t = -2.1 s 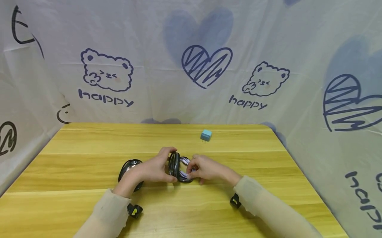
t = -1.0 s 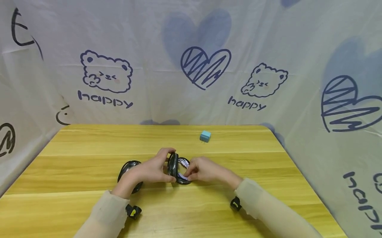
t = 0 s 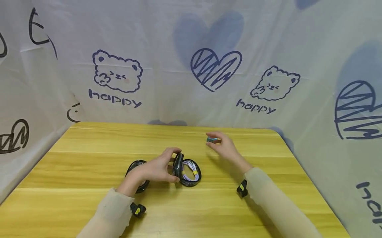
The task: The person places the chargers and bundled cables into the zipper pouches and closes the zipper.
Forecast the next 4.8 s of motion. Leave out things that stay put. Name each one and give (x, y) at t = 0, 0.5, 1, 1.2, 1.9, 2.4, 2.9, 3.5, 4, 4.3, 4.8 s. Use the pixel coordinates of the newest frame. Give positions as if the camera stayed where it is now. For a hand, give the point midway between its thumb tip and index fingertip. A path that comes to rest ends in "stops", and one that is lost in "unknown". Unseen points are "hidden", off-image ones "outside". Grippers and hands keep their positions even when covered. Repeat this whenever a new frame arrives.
light blue charger: (212, 139) (212, 139) (212, 141) (211, 141) (196, 154) (190, 168) (191, 168) (189, 167) (191, 169) (188, 170) (184, 171)
right hand: (204, 138) (208, 133) (209, 138) (208, 138) (194, 152) (186, 165) (189, 162) (195, 152) (192, 158) (191, 160) (191, 164)

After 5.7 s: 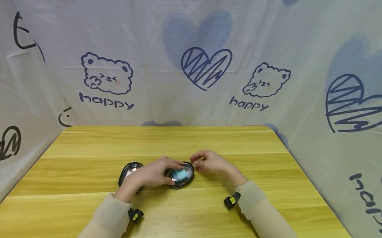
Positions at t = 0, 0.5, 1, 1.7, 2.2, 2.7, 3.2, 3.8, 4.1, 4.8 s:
right hand: (191, 159) (190, 164) (192, 166) (192, 165) (194, 165) (197, 168) (197, 166) (195, 164) (196, 166) (197, 167)

